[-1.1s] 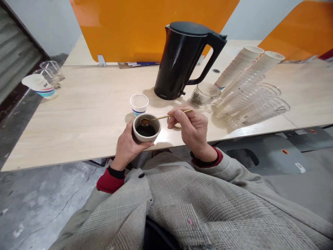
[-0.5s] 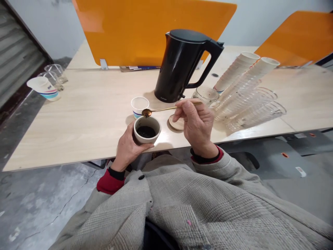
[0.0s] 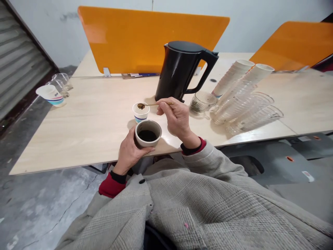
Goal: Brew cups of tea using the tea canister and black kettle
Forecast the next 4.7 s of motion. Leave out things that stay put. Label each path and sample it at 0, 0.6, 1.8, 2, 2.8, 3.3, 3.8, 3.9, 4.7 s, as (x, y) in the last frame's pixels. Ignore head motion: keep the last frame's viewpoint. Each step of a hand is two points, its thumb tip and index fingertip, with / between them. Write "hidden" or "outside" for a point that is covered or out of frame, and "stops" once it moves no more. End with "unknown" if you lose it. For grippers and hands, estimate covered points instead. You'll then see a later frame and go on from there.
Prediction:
beige ceramic tea canister: (148, 135) (146, 134) (147, 135) (147, 136) (141, 140) (145, 140) (155, 88) (145, 83) (134, 97)
round wooden lid: (177, 126) (177, 126) (173, 126) (173, 124) (143, 134) (148, 133) (159, 74) (147, 71) (134, 89)
long golden spoon: (155, 105) (227, 92) hidden hidden hidden hidden hidden hidden hidden
left hand: (154, 147)/(140, 125) (152, 145)/(138, 124) (154, 146)/(140, 125) (154, 147)/(141, 126) (153, 147)/(138, 125) (153, 149)/(140, 125) (152, 147)/(144, 130) stops
right hand: (160, 102)/(156, 106) (253, 87)/(234, 94) (169, 128)/(172, 117) (166, 128)/(168, 114) (137, 149)/(135, 123) (143, 147)/(138, 123) (149, 89)/(150, 61) (140, 86)/(140, 62) (131, 99)/(130, 84)

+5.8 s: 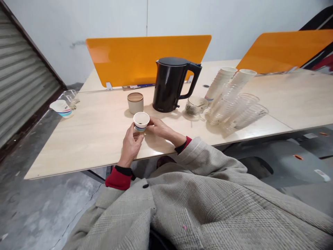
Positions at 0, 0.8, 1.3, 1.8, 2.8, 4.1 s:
black electric kettle: (170, 85) (170, 85) (166, 87) (185, 110) (169, 124) (169, 121)
left hand: (143, 134)/(136, 121) (135, 136)/(128, 126) (135, 135)/(129, 127) (166, 137)/(155, 120) (168, 130)/(167, 125) (165, 129)/(168, 124)
right hand: (145, 128)/(140, 122) (191, 77)/(202, 65) (182, 71)/(183, 75) (212, 82)/(218, 92) (162, 86)/(173, 81) (154, 87)/(159, 78)

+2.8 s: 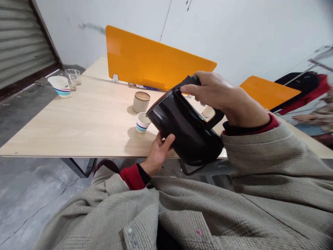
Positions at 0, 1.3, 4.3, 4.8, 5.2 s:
black electric kettle: (183, 126) (182, 124) hidden hidden (179, 91)
left hand: (176, 132)/(172, 128) (174, 130)/(174, 128) (129, 127)/(127, 123) (128, 127)/(125, 123) (130, 128)/(125, 118)
right hand: (178, 90)/(190, 89) (170, 90)/(178, 82) unknown

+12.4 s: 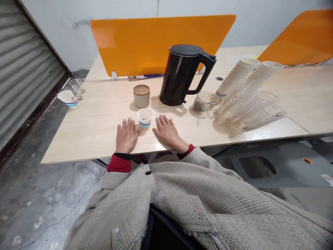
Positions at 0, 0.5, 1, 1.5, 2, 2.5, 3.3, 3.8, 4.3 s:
long golden spoon: hidden hidden hidden hidden hidden (207, 101) (178, 102) (152, 114) (152, 113)
right hand: (153, 129)/(157, 118) (154, 129)/(157, 118) (154, 129)/(157, 118) (154, 129)/(157, 118) (182, 112)/(188, 104) (212, 97)/(205, 100) (192, 99)/(184, 100) (147, 114)/(149, 121) (146, 113)/(149, 120)

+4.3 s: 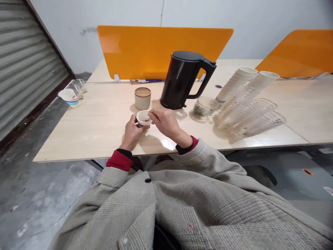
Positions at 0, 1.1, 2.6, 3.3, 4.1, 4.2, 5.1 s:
long golden spoon: (152, 114) (165, 110) (210, 107) stops
left hand: (151, 125)/(143, 114) (150, 126)/(142, 114) (135, 132)/(129, 121) (137, 135)/(134, 124) stops
right hand: (146, 113)/(149, 121) (171, 106)/(165, 112) (155, 131)/(161, 118) (152, 134)/(157, 122) (155, 133)/(157, 122) unknown

